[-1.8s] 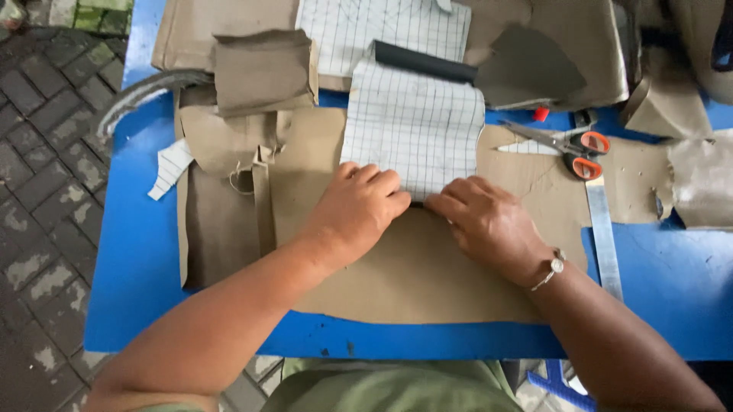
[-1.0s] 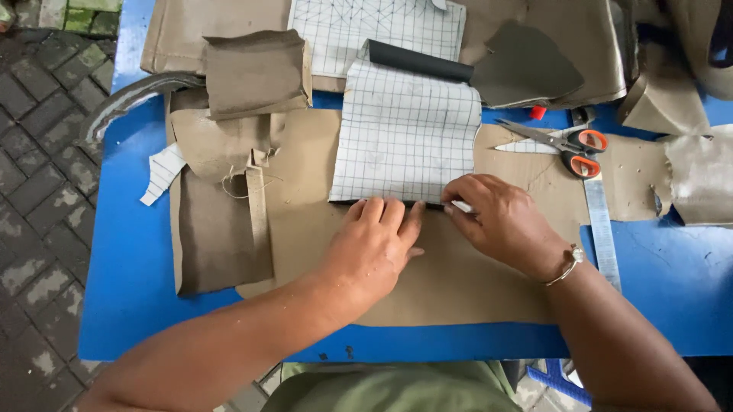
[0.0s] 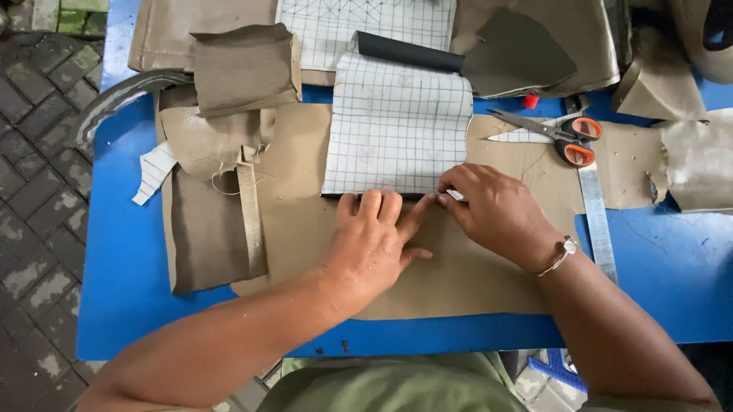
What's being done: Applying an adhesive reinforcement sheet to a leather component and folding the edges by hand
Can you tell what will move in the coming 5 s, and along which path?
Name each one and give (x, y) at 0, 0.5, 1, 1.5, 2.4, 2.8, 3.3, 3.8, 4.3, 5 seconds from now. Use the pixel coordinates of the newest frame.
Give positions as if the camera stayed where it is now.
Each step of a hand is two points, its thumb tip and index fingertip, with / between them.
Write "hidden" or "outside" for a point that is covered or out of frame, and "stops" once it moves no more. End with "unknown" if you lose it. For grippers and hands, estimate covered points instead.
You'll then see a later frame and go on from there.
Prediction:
small white glue tube: (455, 195) (474, 189) (441, 211) (433, 220) (433, 221) (433, 222) (434, 222) (431, 220) (422, 219) (426, 214)
left hand: (426, 254)/(428, 196) (424, 253)/(430, 197) (425, 251)/(424, 202) (359, 189)/(359, 185) (344, 202)/(338, 199) (345, 194)/(340, 190) (344, 195)/(341, 190) (356, 212)/(356, 214) (365, 201)/(368, 208) (369, 191)/(368, 196)
right hand: (443, 198)/(444, 190) (466, 204)/(470, 185) (430, 208)/(426, 198) (419, 213)/(414, 201) (421, 214)/(414, 205) (420, 213)/(414, 206) (421, 213)/(415, 206) (428, 209)/(414, 205) (434, 210)/(418, 201) (437, 200)/(427, 199)

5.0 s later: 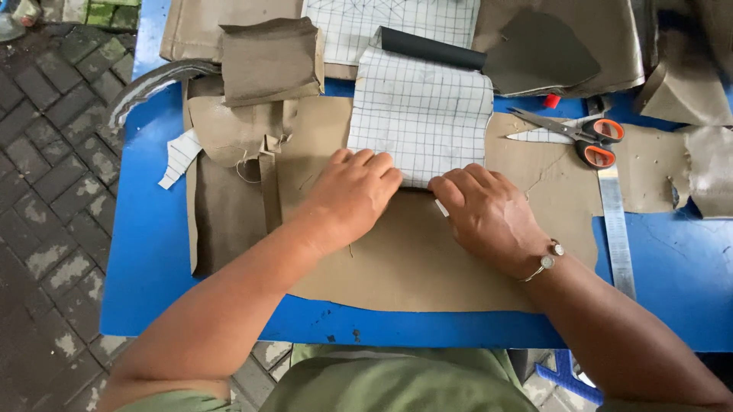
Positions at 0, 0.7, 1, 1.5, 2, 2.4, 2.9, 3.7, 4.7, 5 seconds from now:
small white glue tube: (441, 208) (448, 205) (451, 201) (478, 186) (480, 182) (485, 180) (495, 183) (460, 198) (453, 196) (455, 196)
left hand: (385, 184)/(384, 189) (385, 181)/(388, 185) (397, 186)/(398, 187) (401, 201)/(420, 185) (420, 214)/(423, 186) (439, 232)/(436, 183) (439, 231)/(436, 186) (428, 231)/(438, 181) (360, 188)/(355, 182) (359, 182)/(355, 176)
right hand: (453, 195)/(442, 194) (454, 193)/(439, 188) (459, 200)/(442, 184) (462, 187)/(463, 175) (465, 183)/(469, 181) (471, 188)/(476, 182) (480, 189)/(483, 185) (449, 194)/(448, 186) (461, 202)/(445, 189) (458, 204)/(445, 189)

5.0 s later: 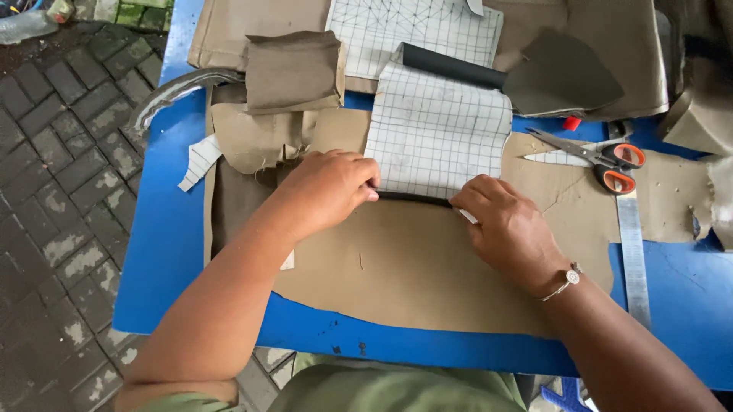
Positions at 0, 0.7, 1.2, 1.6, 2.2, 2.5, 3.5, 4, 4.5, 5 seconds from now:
small white glue tube: (467, 215) (468, 216) (466, 215) (469, 213) (479, 210) (497, 198) (435, 186) (473, 206) (468, 215) hidden
left hand: (372, 196)/(368, 190) (372, 196)/(365, 196) (393, 196)/(391, 198) (435, 251)/(440, 200) (448, 261)/(453, 201) (450, 260)/(455, 200) (450, 261)/(449, 201) (445, 262)/(447, 206) (404, 200)/(396, 205) (388, 185)/(403, 187)
right hand: (470, 223)/(457, 208) (458, 217)/(458, 208) (464, 216)/(458, 209) (465, 217)/(457, 207) (469, 216)/(466, 198) (479, 199)/(478, 194) (429, 177)/(431, 183) (460, 209)/(463, 200) (476, 210)/(469, 211) (477, 203)/(465, 200)

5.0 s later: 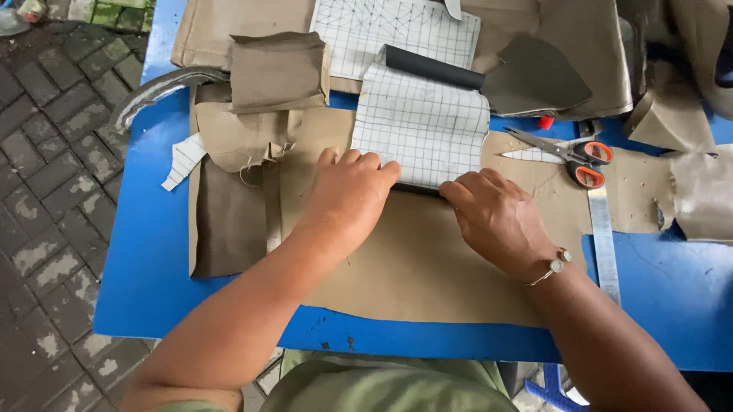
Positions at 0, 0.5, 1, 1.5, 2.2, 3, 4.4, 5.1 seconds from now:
small white glue tube: hidden hidden hidden (472, 174) (340, 168) (431, 182) hidden (444, 205)
left hand: (374, 182)/(389, 184) (367, 183)/(387, 175) (399, 185)/(401, 187) (435, 241)/(429, 185) (433, 244)/(413, 196) (436, 248)/(427, 197) (386, 194)/(392, 195) (387, 194)/(392, 200)
right hand: (460, 199)/(449, 195) (456, 194)/(449, 190) (457, 190)/(447, 186) (460, 180)/(458, 178) (336, 151)/(332, 155) (430, 171)/(427, 172) (441, 197)/(442, 185) (450, 203)/(449, 202)

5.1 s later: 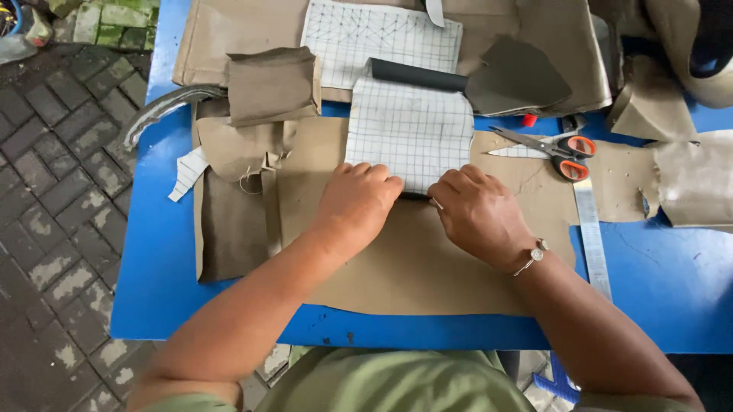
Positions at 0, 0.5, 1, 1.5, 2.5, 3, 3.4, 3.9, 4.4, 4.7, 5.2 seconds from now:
small white glue tube: (436, 204) (445, 207) (447, 207) (451, 193) (375, 188) (413, 190) (444, 191) (468, 175) (454, 179) (434, 185) (451, 177)
left hand: (382, 195)/(387, 201) (382, 195)/(386, 204) (391, 197)/(388, 204) (421, 256)/(421, 202) (426, 263)/(408, 215) (422, 260)/(422, 198) (425, 262)/(420, 199) (426, 262)/(421, 202) stops
right hand: (442, 202)/(441, 201) (441, 208)/(441, 205) (440, 205)/(442, 201) (441, 195)/(444, 187) (366, 167)/(365, 172) (412, 170)/(412, 172) (436, 178)/(438, 169) (459, 182)/(464, 177) (440, 182)/(441, 180) (419, 185)/(418, 180) (442, 179)/(444, 176)

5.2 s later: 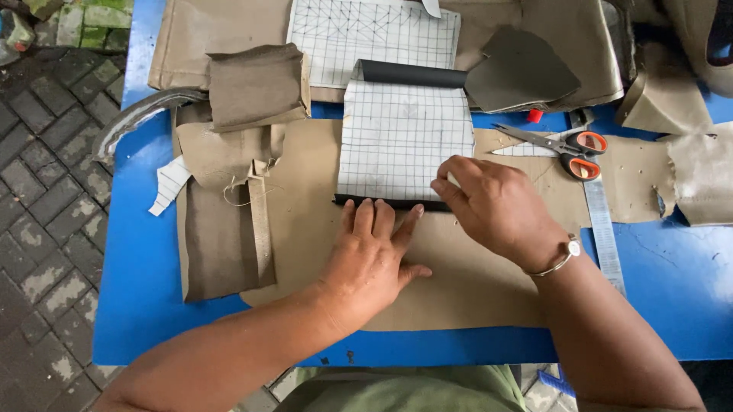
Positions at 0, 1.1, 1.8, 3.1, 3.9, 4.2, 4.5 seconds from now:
left hand: (427, 274)/(418, 211) (419, 269)/(416, 212) (383, 208)/(375, 215) (387, 212)/(385, 211) (395, 216)/(392, 203) (425, 251)/(415, 196) (426, 256)/(415, 199)
right hand: (441, 184)/(444, 180) (450, 199)/(451, 183) (434, 214)/(447, 208) (437, 206)/(450, 205) (439, 192)/(446, 192) (441, 190)/(447, 170) (412, 145)/(398, 153)

